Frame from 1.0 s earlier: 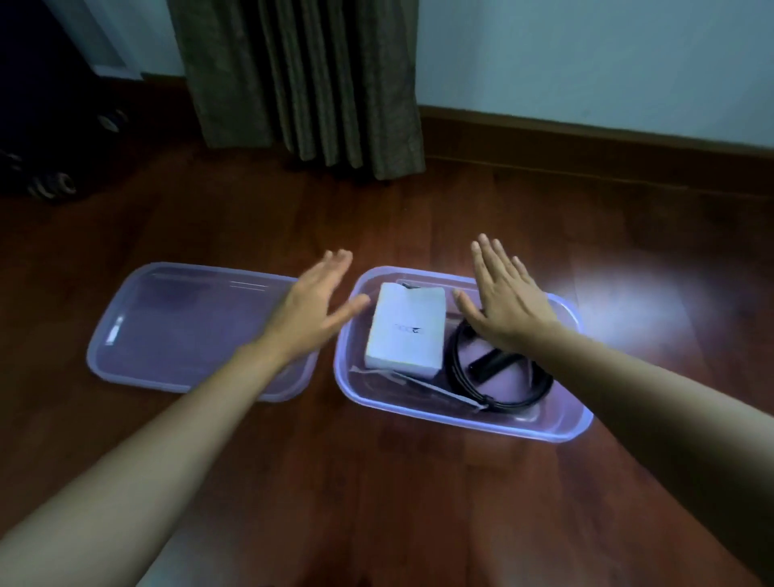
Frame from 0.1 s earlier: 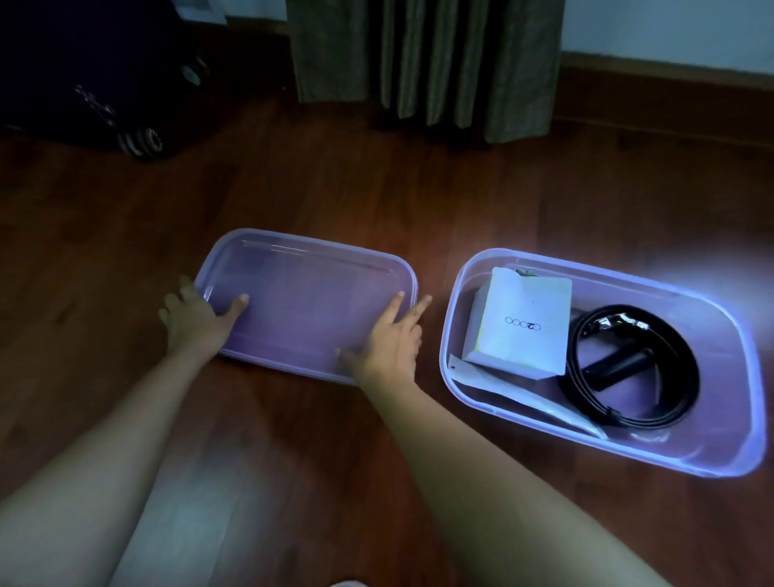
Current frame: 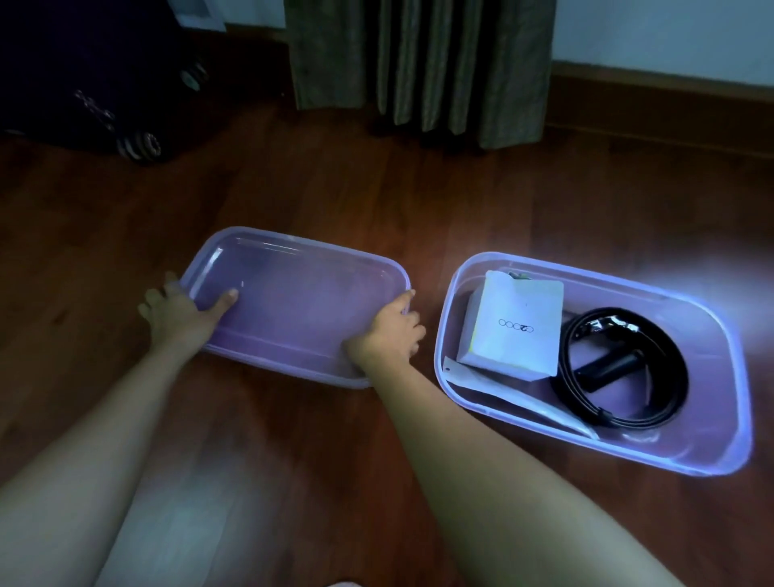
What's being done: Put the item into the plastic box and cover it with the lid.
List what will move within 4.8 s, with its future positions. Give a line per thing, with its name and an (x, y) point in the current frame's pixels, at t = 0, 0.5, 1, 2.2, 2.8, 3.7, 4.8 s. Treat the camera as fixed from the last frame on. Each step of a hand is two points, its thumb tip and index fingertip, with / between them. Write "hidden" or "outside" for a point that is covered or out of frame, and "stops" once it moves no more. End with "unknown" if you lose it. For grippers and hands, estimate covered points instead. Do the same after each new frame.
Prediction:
translucent purple plastic lid: (294, 306) (444, 169) (614, 355) (608, 358) (622, 363) (562, 303) hidden
clear plastic box with items inside: (591, 362) (591, 362) (591, 362) (591, 362) (591, 365) (532, 305) hidden
left hand: (236, 289)/(168, 280) (304, 186)/(269, 165) (454, 321)/(435, 291) (486, 245)/(469, 281) (490, 336)/(461, 353) (407, 278)/(391, 303) unknown
right hand: (363, 334)/(414, 288) (581, 151)/(638, 119) (726, 344)/(725, 329) (738, 293)/(727, 288) (719, 394)/(748, 374) (669, 311)/(686, 292) unknown

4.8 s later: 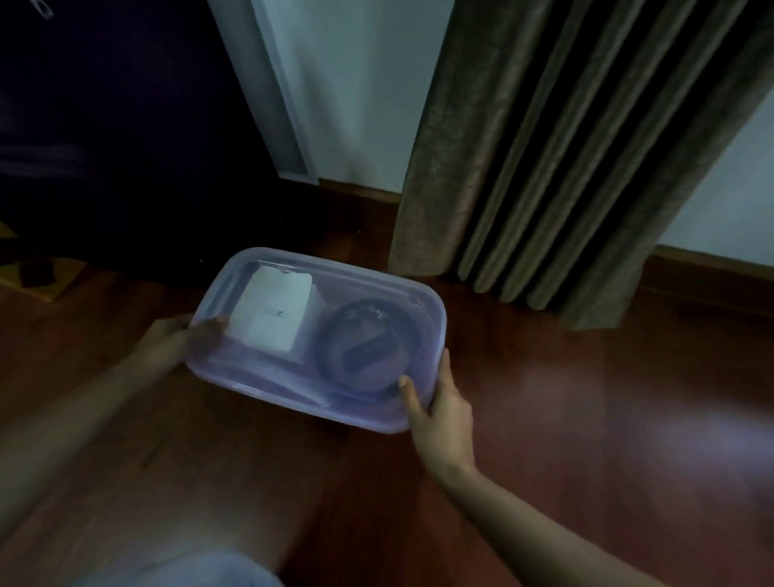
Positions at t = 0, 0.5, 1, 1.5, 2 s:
translucent purple plastic lid: hidden hidden (320, 331) (337, 261) (345, 242)
clear plastic box with items inside: hidden hidden (325, 336) (343, 268) (350, 249)

